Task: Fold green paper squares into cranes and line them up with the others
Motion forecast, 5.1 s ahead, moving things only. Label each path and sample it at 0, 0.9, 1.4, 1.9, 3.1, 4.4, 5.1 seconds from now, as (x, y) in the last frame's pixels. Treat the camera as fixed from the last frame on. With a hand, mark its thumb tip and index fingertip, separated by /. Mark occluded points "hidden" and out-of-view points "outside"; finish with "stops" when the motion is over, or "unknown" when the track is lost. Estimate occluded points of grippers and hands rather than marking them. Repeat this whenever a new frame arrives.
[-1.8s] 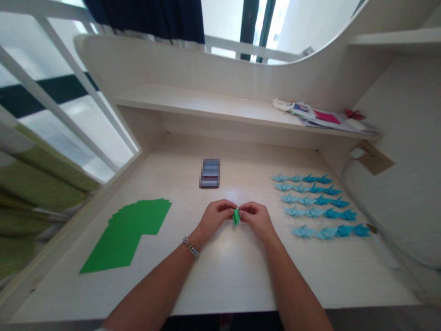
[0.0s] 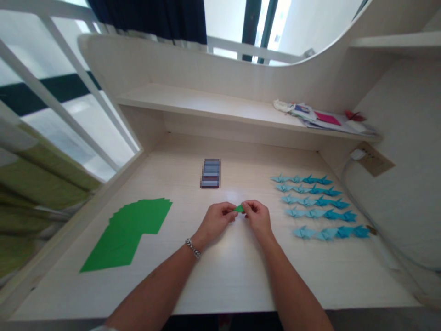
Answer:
left hand: (238, 214)/(240, 213) (238, 209)/(235, 205) (236, 208)/(236, 203) (237, 210)/(238, 207) (237, 211)/(236, 207) (237, 208)/(235, 205) (239, 212)/(239, 209)
right hand: (244, 205)/(242, 206) (238, 212)/(238, 206) (239, 211)/(239, 205) (239, 208)/(240, 207) (237, 210)/(237, 209) (240, 210)/(239, 204) (240, 212)/(239, 206)

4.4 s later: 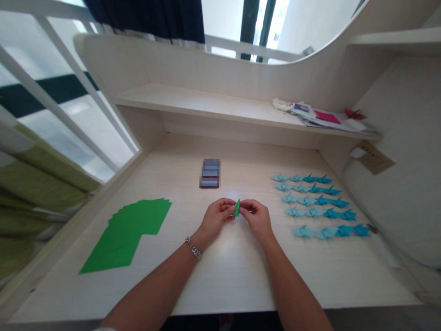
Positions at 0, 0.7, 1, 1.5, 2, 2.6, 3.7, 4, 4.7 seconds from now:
left hand: (237, 208)/(235, 205) (239, 211)/(239, 208) (239, 213)/(239, 209) (239, 211)/(238, 208) (239, 211)/(238, 207) (239, 214)/(239, 209) (236, 209)/(233, 204) (236, 208)/(232, 202) (234, 207)/(225, 201)
right hand: (240, 209)/(239, 204) (240, 212)/(239, 206) (241, 214)/(241, 210) (240, 212)/(240, 208) (240, 212)/(240, 211) (242, 216)/(239, 214) (239, 211)/(235, 208) stops

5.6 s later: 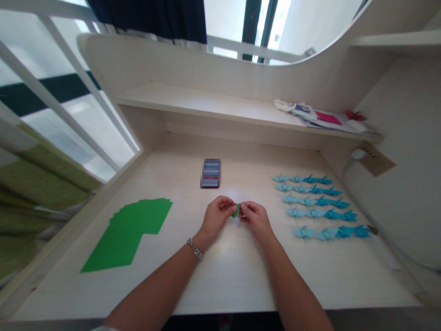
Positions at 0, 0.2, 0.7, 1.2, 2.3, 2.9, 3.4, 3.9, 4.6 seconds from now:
left hand: (237, 208)/(233, 205) (237, 208)/(236, 208) (240, 211)/(240, 211) (238, 207)/(238, 210) (238, 209)/(237, 211) (238, 210)/(236, 220) (235, 204)/(234, 212) (240, 208)/(238, 218) (236, 207)/(236, 214)
right hand: (242, 206)/(239, 209) (241, 208)/(239, 209) (241, 207)/(240, 208) (243, 204)/(242, 208) (240, 211)/(240, 215) (241, 211)/(241, 219) (246, 207)/(246, 212) (241, 210)/(242, 217) (247, 206)/(247, 211)

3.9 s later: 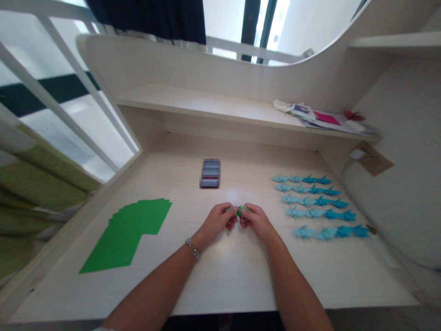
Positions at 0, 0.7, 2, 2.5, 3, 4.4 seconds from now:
green paper crane: (239, 211) (240, 207) (241, 204) (240, 205) (241, 204) (251, 193)
left hand: (239, 208)/(237, 218) (235, 207)/(235, 214) (234, 204)/(233, 211) (231, 204)/(229, 211) stops
right hand: (240, 210)/(242, 217) (246, 206)/(246, 211) (251, 202)/(252, 206) (252, 202)/(253, 207) (252, 202)/(253, 206) (255, 198)/(253, 197)

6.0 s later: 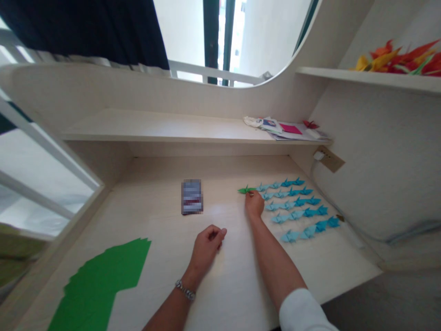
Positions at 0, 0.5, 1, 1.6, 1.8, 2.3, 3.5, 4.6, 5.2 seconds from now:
green paper square: (84, 313) (84, 313) (84, 313) (75, 326) (75, 325) (74, 326) (214, 247) (216, 248) (217, 233)
left hand: (225, 232)/(223, 240) (226, 233)/(225, 239) (144, 267)/(135, 261) (127, 274)/(131, 268) (128, 274)/(131, 269) (123, 275)/(128, 274) (204, 247)/(197, 236) (207, 245)/(202, 234) (213, 234)/(208, 228)
right hand: (249, 194)/(249, 193) (240, 226)/(237, 226) (243, 231)/(241, 229) (242, 231)/(240, 230) (242, 232)/(240, 230) (243, 232)/(240, 230) (223, 241)/(226, 235) (235, 238)/(231, 236) (237, 245)/(225, 233)

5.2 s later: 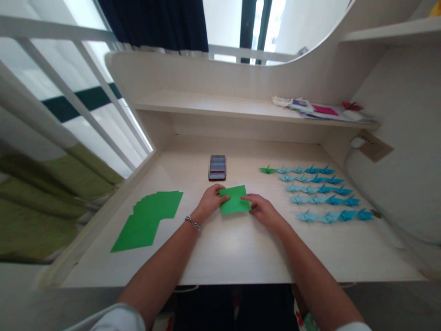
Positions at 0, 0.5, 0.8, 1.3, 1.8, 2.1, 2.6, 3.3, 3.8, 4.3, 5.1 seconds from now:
green paper square: (234, 200) (233, 193) (236, 194) (235, 197) (234, 198) (235, 198) (235, 200) (235, 202) (234, 201) (234, 203) (232, 212)
left hand: (230, 198)/(227, 193) (231, 196)/(231, 193) (229, 192)/(230, 190) (232, 197)/(231, 191) (232, 200)/(231, 191) (231, 199)/(232, 192) (232, 200)/(233, 194) (233, 200)/(235, 196) (232, 198)/(233, 194) (234, 199)/(235, 199) (236, 200)/(237, 201)
right hand: (251, 211)/(241, 199) (239, 193)/(240, 190) (241, 195)/(242, 189) (242, 196)/(240, 192) (241, 196)/(239, 192) (241, 196)/(239, 192) (241, 197)/(239, 193) (240, 198)/(237, 194) (242, 195)/(240, 192) (240, 196)/(239, 190) (239, 198)/(237, 196)

